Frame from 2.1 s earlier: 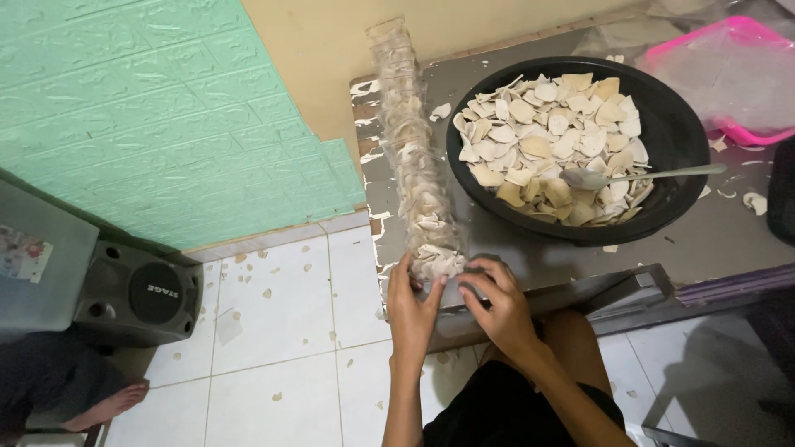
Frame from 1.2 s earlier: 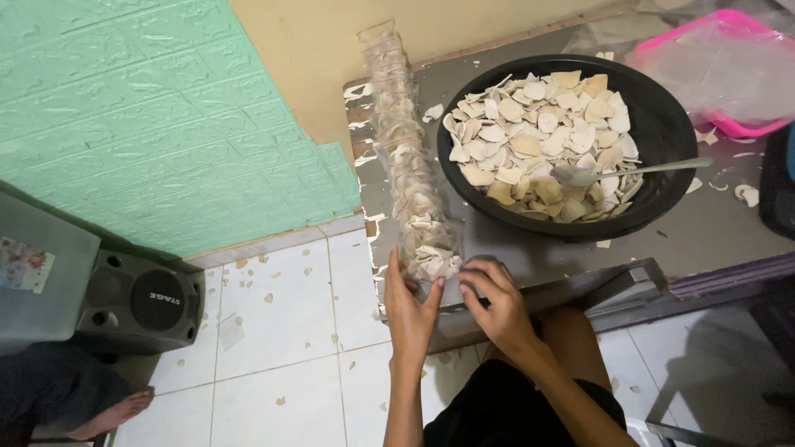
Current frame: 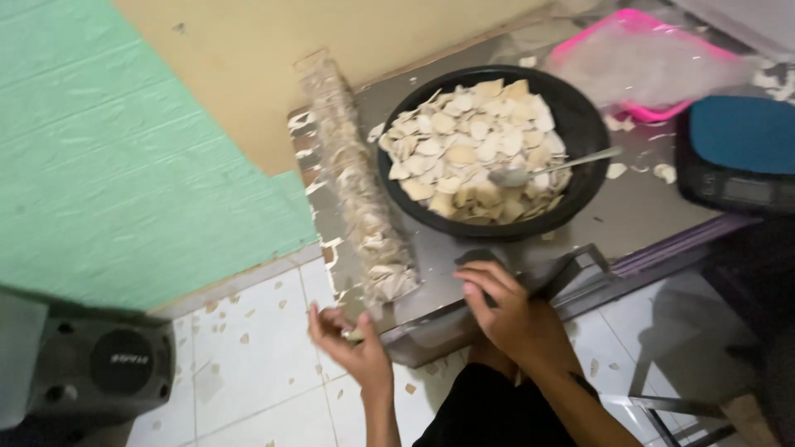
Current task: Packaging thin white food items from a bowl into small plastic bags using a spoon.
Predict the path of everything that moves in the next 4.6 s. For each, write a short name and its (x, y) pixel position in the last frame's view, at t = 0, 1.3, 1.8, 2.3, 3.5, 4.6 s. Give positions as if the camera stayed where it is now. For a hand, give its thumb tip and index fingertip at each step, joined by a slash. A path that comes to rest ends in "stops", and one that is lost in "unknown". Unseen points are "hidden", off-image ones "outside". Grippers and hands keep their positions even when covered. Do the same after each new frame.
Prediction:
small clear plastic bag: hidden hidden (619, 61) (634, 45) (498, 254) (501, 257)
left hand: (364, 312)/(316, 302) (426, 300)/(427, 286) (426, 298)/(424, 282) (444, 283)/(448, 268) (472, 253)/(471, 290) (475, 261)/(490, 261)
right hand: (471, 283)/(459, 275) (601, 82)/(594, 85) (599, 80)/(597, 66) (677, 27)/(672, 27) (570, 313)/(551, 303) (549, 320)/(524, 297)

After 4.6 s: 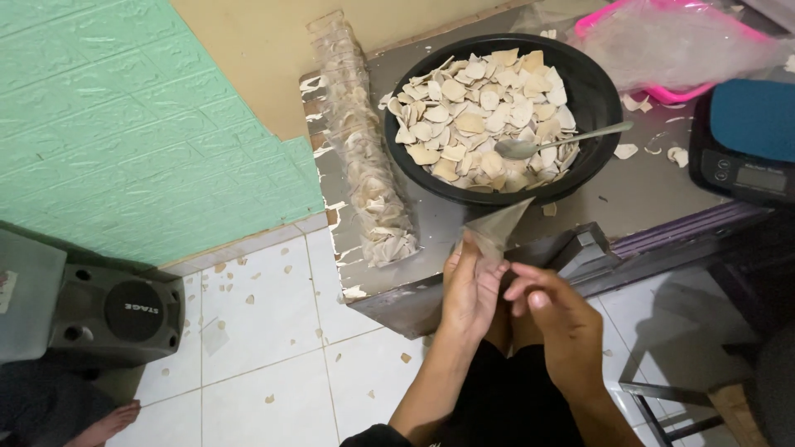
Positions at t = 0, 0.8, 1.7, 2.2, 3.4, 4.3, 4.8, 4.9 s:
small clear plastic bag: (494, 233) (525, 249) (538, 241) (495, 255) (509, 273) (485, 277) (432, 272) (426, 268)
left hand: (469, 236)/(484, 237) (502, 253)/(506, 245) (536, 276)/(535, 250) (459, 260)/(460, 207) (492, 296)/(498, 228) (482, 282)/(476, 216) (399, 252)/(388, 201) (390, 252)/(381, 201)
right hand: (532, 295)/(511, 272) (543, 291)/(531, 263) (572, 270)/(567, 247) (504, 295)/(488, 285) (566, 269)/(494, 251) (537, 290)/(493, 256) (564, 154)/(556, 143) (557, 146)/(554, 139)

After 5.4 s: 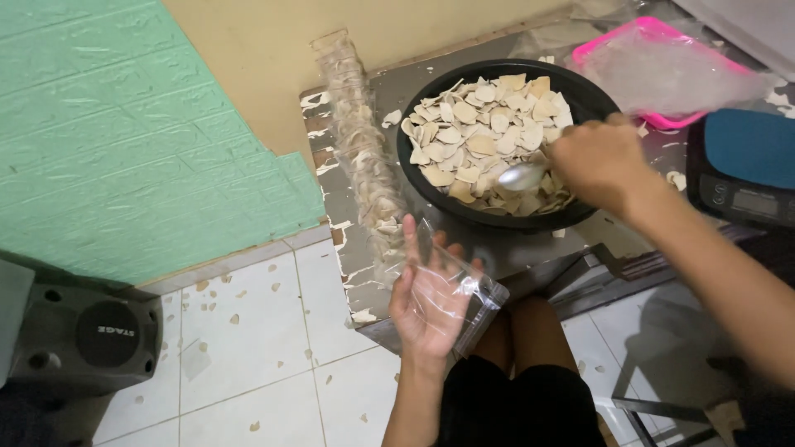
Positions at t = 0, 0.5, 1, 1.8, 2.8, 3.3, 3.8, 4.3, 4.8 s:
metal spoon: (544, 168) (502, 178) (507, 176) hidden (551, 149) (526, 132) (542, 104) (573, 138) (550, 162)
small clear plastic bag: (450, 286) (442, 298) (458, 266) (476, 179) (490, 157) (487, 155) (484, 148) (487, 149) (492, 150)
left hand: (409, 271)/(406, 220) (396, 280)/(399, 230) (411, 247)/(415, 201) (439, 143)/(440, 121) (451, 131)/(462, 133) (447, 132)/(461, 127) (441, 136)/(460, 125) (440, 136)/(455, 125) (440, 135)/(459, 120)
right hand: (545, 170)/(564, 178) (494, 185)/(516, 188) (474, 191)/(513, 190) (535, 154)/(578, 161) (524, 173)/(573, 160) (511, 167)/(548, 141) (577, 116)/(553, 106) (606, 141)/(596, 145) (557, 170)/(564, 169)

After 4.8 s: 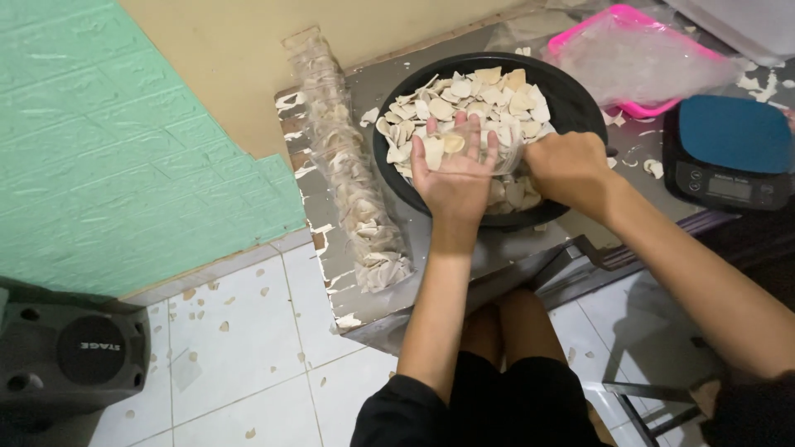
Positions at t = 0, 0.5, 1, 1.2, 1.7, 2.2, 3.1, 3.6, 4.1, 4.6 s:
metal spoon: (527, 160) (539, 157) (553, 154) (547, 144) (539, 132) (529, 116) (564, 127) (553, 139) (535, 157) (538, 157)
right hand: (534, 168)/(541, 167) (495, 201)/(530, 177) (502, 185)/(532, 174) (520, 167)/(548, 171) (521, 153)/(599, 153) (480, 135)/(544, 136) (584, 125)/(593, 131) (570, 135)/(571, 143) (512, 169)/(553, 163) (528, 161)/(562, 153)

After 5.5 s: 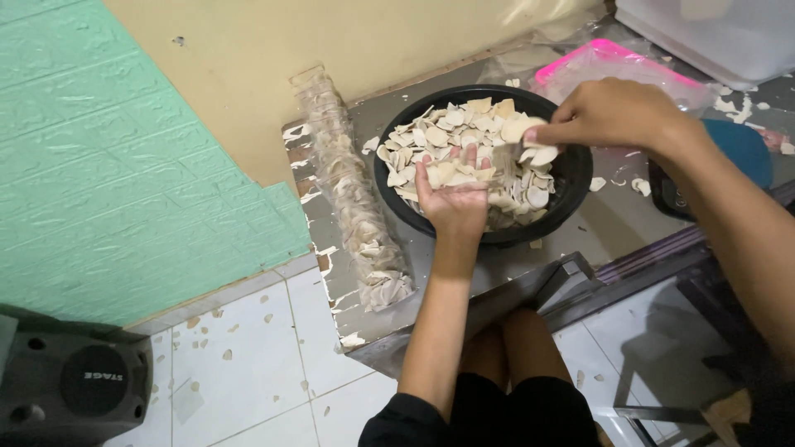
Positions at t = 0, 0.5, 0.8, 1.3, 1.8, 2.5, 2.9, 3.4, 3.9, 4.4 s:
metal spoon: (538, 127) (544, 93) (535, 155) (530, 149) (522, 158) (527, 158) (539, 153) (597, 133) (564, 131) (554, 119)
left hand: (419, 165)/(430, 154) (409, 167)/(429, 158) (408, 167)/(428, 156) (411, 165)/(429, 153) (410, 166)/(430, 153) (411, 166)/(430, 156) (408, 166)/(427, 156) (411, 168)/(427, 158) (411, 163)/(425, 157) (419, 153)/(449, 156)
right hand: (524, 137)/(573, 157) (548, 104)/(560, 108) (543, 159)/(552, 152) (544, 152)/(547, 153) (536, 169)/(541, 164) (507, 171)/(539, 161) (504, 171)/(548, 166) (532, 143)/(599, 141) (509, 173)/(552, 162) (501, 144)/(542, 130)

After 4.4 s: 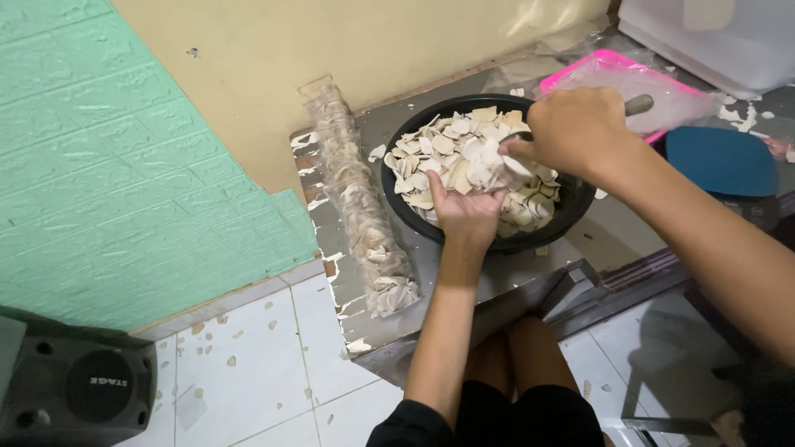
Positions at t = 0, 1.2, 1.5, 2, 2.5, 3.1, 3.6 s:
metal spoon: (559, 128) (560, 182) stops
small clear plastic bag: (479, 169) (471, 169) (494, 175) (498, 206) (495, 220) (522, 277) (471, 320)
left hand: (426, 160)/(455, 164) (423, 167)/(455, 144) (438, 184)/(487, 163) (481, 232)/(473, 192) (481, 250)/(468, 208) (512, 320)/(505, 289) (467, 353)/(451, 332)
right hand: (507, 152)/(547, 139) (494, 178)/(496, 175) (536, 160)/(537, 156) (515, 236)/(515, 212) (526, 243)/(523, 227) (554, 272)/(540, 263) (498, 327)/(490, 325)

